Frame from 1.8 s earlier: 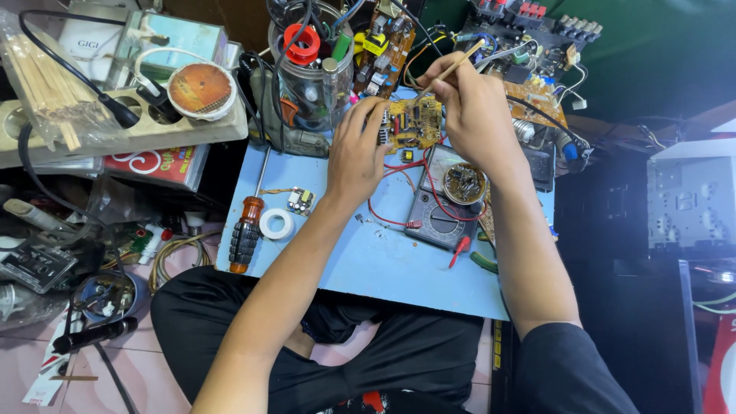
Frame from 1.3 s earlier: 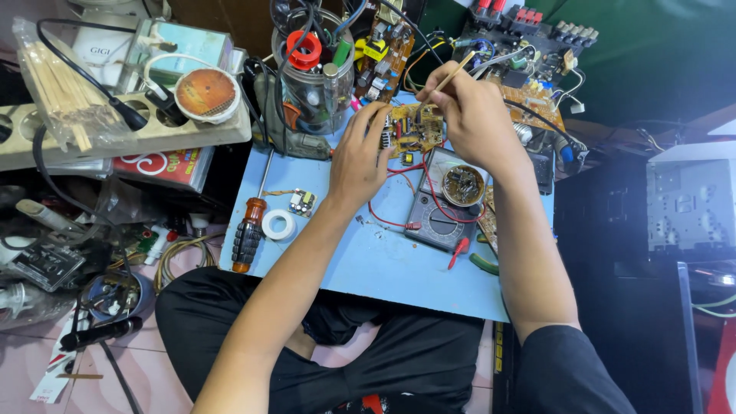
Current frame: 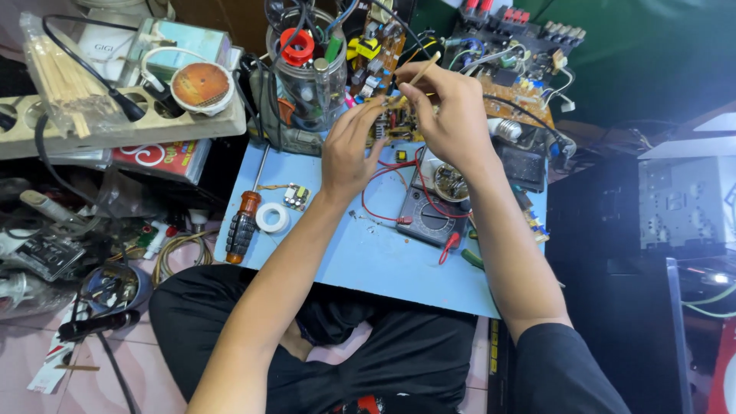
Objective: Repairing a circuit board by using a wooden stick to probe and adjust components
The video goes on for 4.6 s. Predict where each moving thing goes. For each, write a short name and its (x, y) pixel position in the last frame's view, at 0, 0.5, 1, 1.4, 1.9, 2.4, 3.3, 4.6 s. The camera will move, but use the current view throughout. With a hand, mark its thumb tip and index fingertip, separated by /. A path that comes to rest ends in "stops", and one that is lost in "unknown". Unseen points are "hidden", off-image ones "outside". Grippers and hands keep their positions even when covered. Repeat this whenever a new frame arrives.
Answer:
small yellow circuit board: (397, 121) (393, 122) (391, 121) (389, 121) (387, 120) (387, 124) (381, 128) (375, 133)
thin wooden stick: (416, 77) (417, 87) (412, 90) (409, 95) (432, 78) (414, 92) (408, 94) (393, 109)
left hand: (385, 136)/(384, 107) (384, 139)/(378, 102) (382, 138)/(377, 103) (381, 135)/(374, 100) (383, 141)/(359, 87) (385, 138)/(362, 91) (389, 136)/(368, 98) (383, 136)/(371, 99)
right hand: (405, 85)/(395, 80) (399, 94)/(394, 98) (397, 90)/(389, 94) (393, 100)/(385, 103) (402, 81)/(400, 95) (401, 92)/(399, 98) (390, 106)/(389, 111) (379, 125)/(378, 128)

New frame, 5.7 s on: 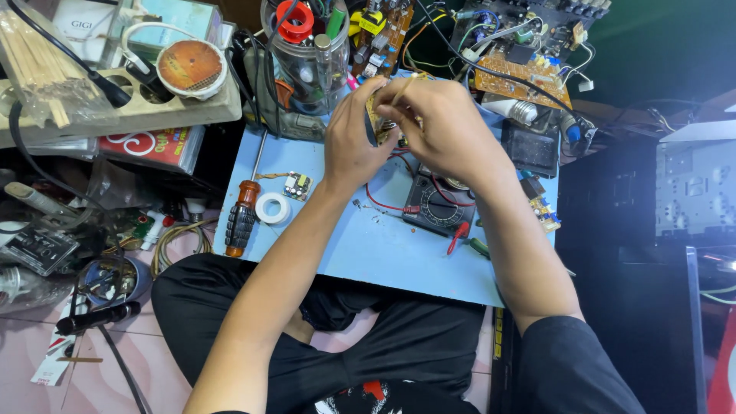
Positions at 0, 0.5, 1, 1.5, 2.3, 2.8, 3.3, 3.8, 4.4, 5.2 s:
thin wooden stick: (398, 95) (403, 88) (402, 80) (403, 80) (391, 89) (401, 84) (398, 85) (405, 88) (397, 86) (401, 81)
right hand: (382, 108)/(381, 107) (388, 93)/(382, 92) (388, 92)/(387, 91) (388, 93)/(387, 90) (378, 100)/(380, 103) (400, 97)/(383, 86) (386, 91)/(379, 95) (385, 91)/(380, 89) (383, 103)/(380, 101) (389, 95)/(383, 91)

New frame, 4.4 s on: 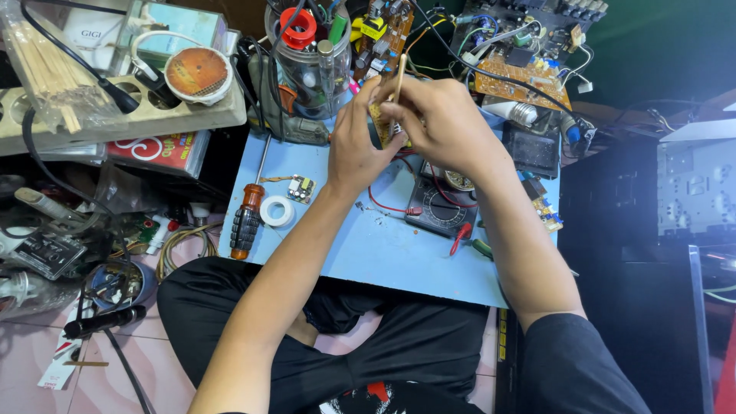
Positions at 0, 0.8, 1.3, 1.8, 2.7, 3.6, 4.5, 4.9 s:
small yellow circuit board: (389, 123) (390, 122) (398, 120) (409, 116) (389, 120) stops
thin wooden stick: (398, 89) (401, 84) (428, 62) (470, 39) (399, 81) (399, 84) (409, 71) (411, 66)
left hand: (404, 128)/(376, 81) (402, 130)/(375, 79) (399, 131)/(377, 82) (401, 128)/(394, 83) (403, 128)/(369, 75) (404, 129)/(376, 78) (398, 130)/(372, 78) (395, 129)/(370, 77)
right hand: (384, 106)/(382, 104) (389, 98)/(384, 94) (407, 72)/(402, 65) (455, 29)/(456, 36) (389, 91)/(384, 90) (379, 97)/(386, 96) (397, 77)/(391, 82) (395, 77)/(398, 89)

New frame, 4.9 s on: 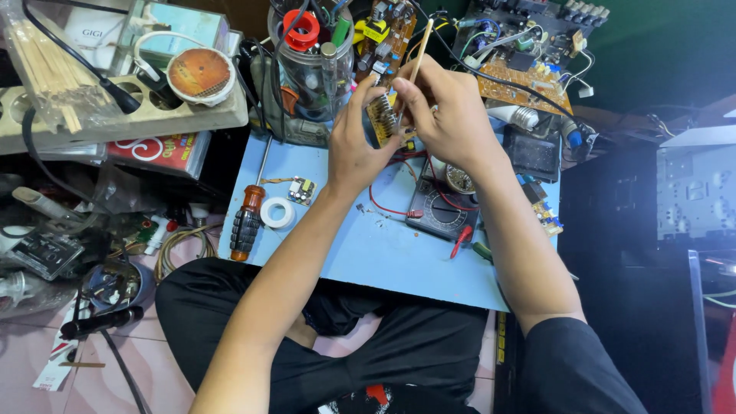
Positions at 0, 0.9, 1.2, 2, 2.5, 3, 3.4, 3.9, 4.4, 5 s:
thin wooden stick: (415, 69) (441, 57) (440, 58) (438, 57) (443, 53) (444, 55) (441, 56) stops
left hand: (397, 131)/(373, 79) (397, 131)/(371, 79) (399, 128)/(372, 78) (393, 131)/(372, 79) (398, 131)/(373, 79) (403, 131)/(390, 94) (398, 128)/(383, 89) stops
right hand: (399, 80)/(401, 92) (421, 56)/(418, 71) (421, 57)/(415, 71) (419, 60)/(415, 79) (426, 53)/(417, 74) (428, 53)/(422, 72) (424, 54)/(419, 74) (416, 57)/(412, 72) (416, 59)/(412, 74) (424, 55)/(411, 73)

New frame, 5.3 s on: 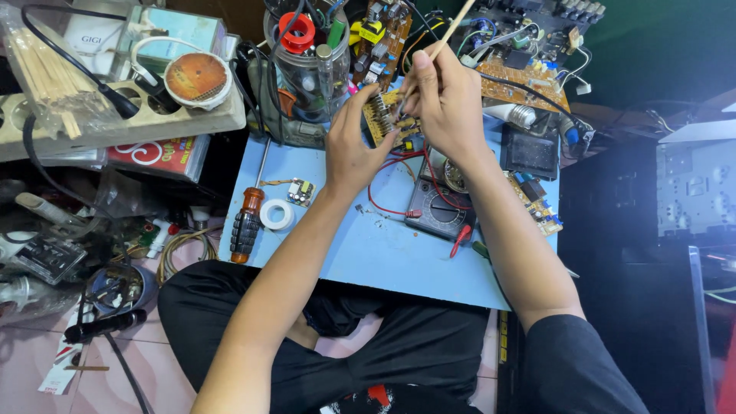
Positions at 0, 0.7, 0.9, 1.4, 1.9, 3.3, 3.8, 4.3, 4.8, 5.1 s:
thin wooden stick: (434, 55) (425, 57) (432, 59) (429, 55) (432, 60) (419, 67) (409, 79) (407, 80) stops
right hand: (419, 54)/(413, 77) (403, 64)/(403, 79) (408, 62)/(403, 73) (402, 65)/(406, 77) (409, 62)/(408, 74) (393, 75)/(400, 91) (388, 83)/(392, 89) (388, 83)/(388, 92) (385, 88)/(388, 97) (383, 89)/(383, 97)

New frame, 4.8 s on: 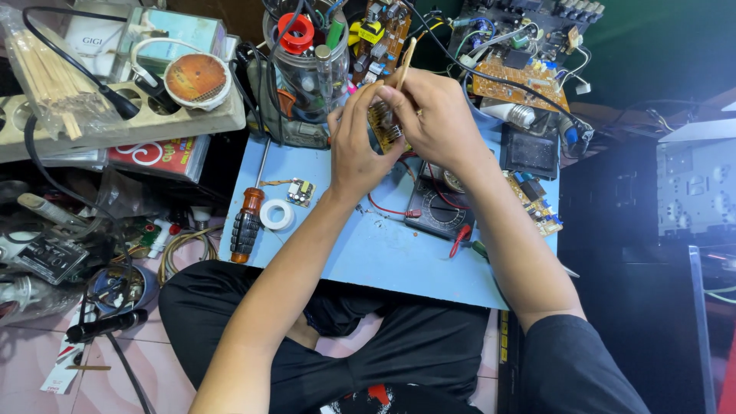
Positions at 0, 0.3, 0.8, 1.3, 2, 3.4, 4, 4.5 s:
thin wooden stick: (401, 78) (400, 80) (397, 75) (403, 80) (398, 78) (425, 57) (427, 54) (433, 58)
right hand: (383, 88)/(386, 97) (381, 89)/(382, 97) (381, 91)/(391, 104) (387, 85)/(388, 92) (382, 92)/(384, 99) (404, 65)/(406, 88) (405, 64)/(405, 88) (412, 58)/(407, 77)

